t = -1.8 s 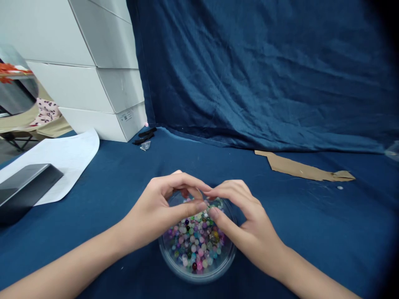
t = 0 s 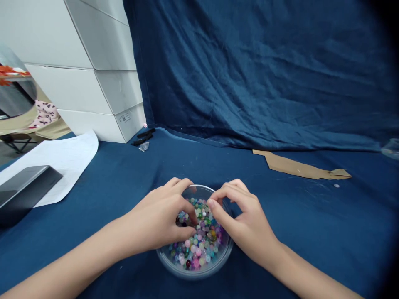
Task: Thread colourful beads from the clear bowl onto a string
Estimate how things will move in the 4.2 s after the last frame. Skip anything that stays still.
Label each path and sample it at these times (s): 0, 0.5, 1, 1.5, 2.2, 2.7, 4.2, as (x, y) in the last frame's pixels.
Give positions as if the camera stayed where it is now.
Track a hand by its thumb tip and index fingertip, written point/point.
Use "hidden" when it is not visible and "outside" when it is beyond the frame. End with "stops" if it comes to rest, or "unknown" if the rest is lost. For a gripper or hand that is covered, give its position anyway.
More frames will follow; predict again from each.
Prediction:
pink bead: hidden hidden hidden (198, 196) (202, 208) (196, 203) (197, 204)
left hand: (191, 228)/(196, 230) (186, 226)/(190, 230) (188, 220)/(188, 224) (195, 197)/(196, 200) (202, 211)/(203, 210) (199, 209)/(199, 206) (199, 208)/(200, 205)
right hand: (211, 200)/(212, 209) (211, 200)/(212, 210) (211, 199)/(212, 209) (214, 199)/(213, 208) (220, 198)/(217, 207) stops

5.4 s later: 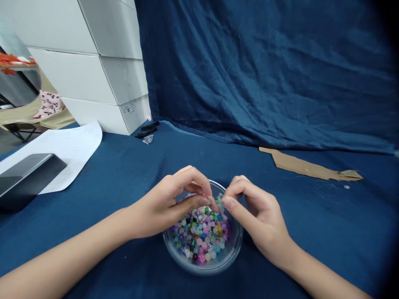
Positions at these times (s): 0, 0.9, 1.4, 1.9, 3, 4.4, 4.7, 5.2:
clear string with threaded beads: (221, 200) (219, 203) (219, 203) (217, 203) (217, 203) (217, 192) (220, 197) (220, 196)
pink bead: (208, 198) (213, 208) (212, 209) (212, 204) (210, 197) hidden hidden hidden
left hand: (208, 201)/(212, 201) (213, 210)/(215, 212) (212, 211)/(214, 214) (213, 206)/(212, 208) (217, 202)/(212, 198) (213, 193)/(208, 202) (213, 190)/(208, 198) (213, 196)/(215, 201)
right hand: (225, 197)/(228, 209) (221, 215)/(227, 223) (221, 211)/(226, 220) (217, 205)/(219, 214) (212, 206)/(209, 203) (220, 190)/(217, 190) (226, 188)/(220, 177) (219, 196)/(218, 199)

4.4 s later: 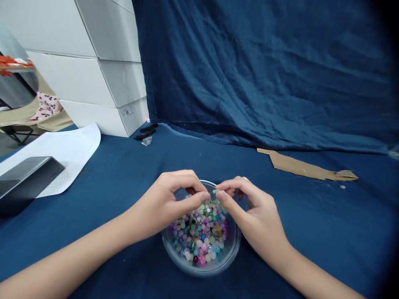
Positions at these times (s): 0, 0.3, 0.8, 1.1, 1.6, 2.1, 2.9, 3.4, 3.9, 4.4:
left hand: (212, 195)/(207, 204) (211, 192)/(207, 201) (211, 198)/(214, 203) (208, 197)/(225, 191) (212, 205)/(213, 201) (210, 203)/(218, 199) (212, 206)/(226, 201) (211, 204)/(220, 188) (212, 200)/(215, 187) (211, 202)/(214, 191)
right hand: (218, 192)/(216, 192) (224, 190)/(218, 179) (217, 198)/(216, 201) (223, 195)/(222, 198) (222, 198)/(220, 201) (221, 200)/(218, 200) (217, 202)/(214, 206) (216, 203)/(212, 205) (225, 187)/(222, 190) (215, 204)/(212, 204)

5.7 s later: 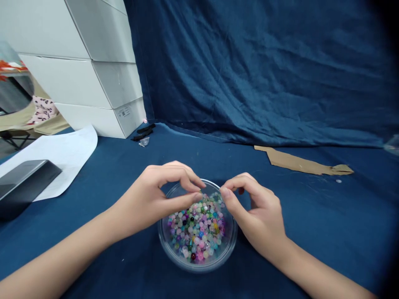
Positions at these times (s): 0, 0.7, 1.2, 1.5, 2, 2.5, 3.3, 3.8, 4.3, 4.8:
small pale bead: (203, 193) (207, 204) (207, 210) (208, 207) (208, 203) (208, 203) (207, 204) (207, 203) hidden hidden
left hand: (202, 198)/(196, 200) (208, 211)/(217, 203) (210, 216)/(218, 212) (211, 212)/(219, 209) (209, 208)/(218, 206) (208, 208)/(221, 206) (208, 211)/(220, 204) (206, 207)/(219, 203) (203, 199)/(221, 198) (201, 194)/(200, 194)
right hand: (223, 189)/(225, 198) (222, 203)/(222, 207) (221, 205)/(222, 213) (222, 204)/(222, 213) (222, 202)/(221, 211) (216, 203)/(216, 212) (212, 204)/(212, 213) (212, 202)/(210, 208) (213, 199)/(213, 207) (221, 186)/(217, 190)

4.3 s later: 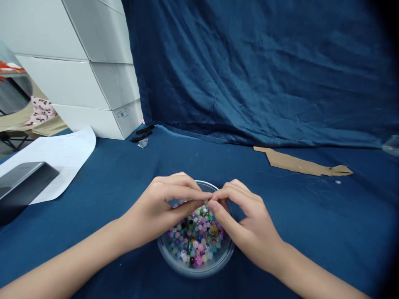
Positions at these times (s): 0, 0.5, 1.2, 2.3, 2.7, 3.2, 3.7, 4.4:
clear string with threaded beads: (212, 200) (214, 195) (213, 196) (259, 230) (255, 232) (230, 209) (226, 209) (225, 209)
pale lilac bead: hidden hidden hidden hidden (210, 235) (207, 217) (204, 221) (202, 218)
left hand: (202, 203)/(220, 201) (199, 197)/(199, 197) (196, 193)/(194, 193) (200, 250)/(203, 248) (205, 239)/(208, 239) (207, 217)/(208, 218) (209, 223)/(206, 221) (205, 223)/(207, 222)
right hand: (212, 202)/(212, 210) (220, 189)/(216, 193) (214, 195)/(213, 199) unknown

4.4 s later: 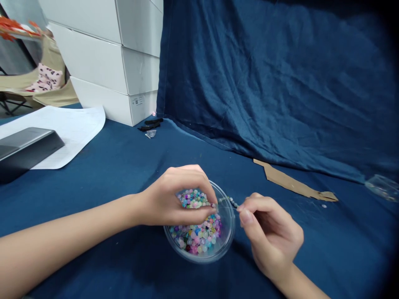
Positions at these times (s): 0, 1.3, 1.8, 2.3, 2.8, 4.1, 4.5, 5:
clear string with threaded beads: (233, 203) (224, 200) (224, 201) (226, 202) (224, 203) (238, 206) (252, 207) (252, 203)
pale lilac bead: (213, 206) (208, 201) (209, 200) (210, 200) (212, 201) (220, 203) (222, 198) (238, 183)
left hand: (215, 211)/(219, 209) (206, 202)/(210, 201) (205, 202)/(210, 200) (206, 202)/(211, 200) (210, 204)/(216, 202) (221, 207)/(222, 206) (222, 202)/(222, 202) (228, 196)/(235, 185)
right hand: (241, 211)/(239, 217) (228, 202)/(228, 207) (229, 204)/(230, 210) (227, 208)/(228, 215) (226, 209)/(228, 217) (228, 201)/(227, 206) (232, 203)/(231, 198) (256, 181)/(252, 186)

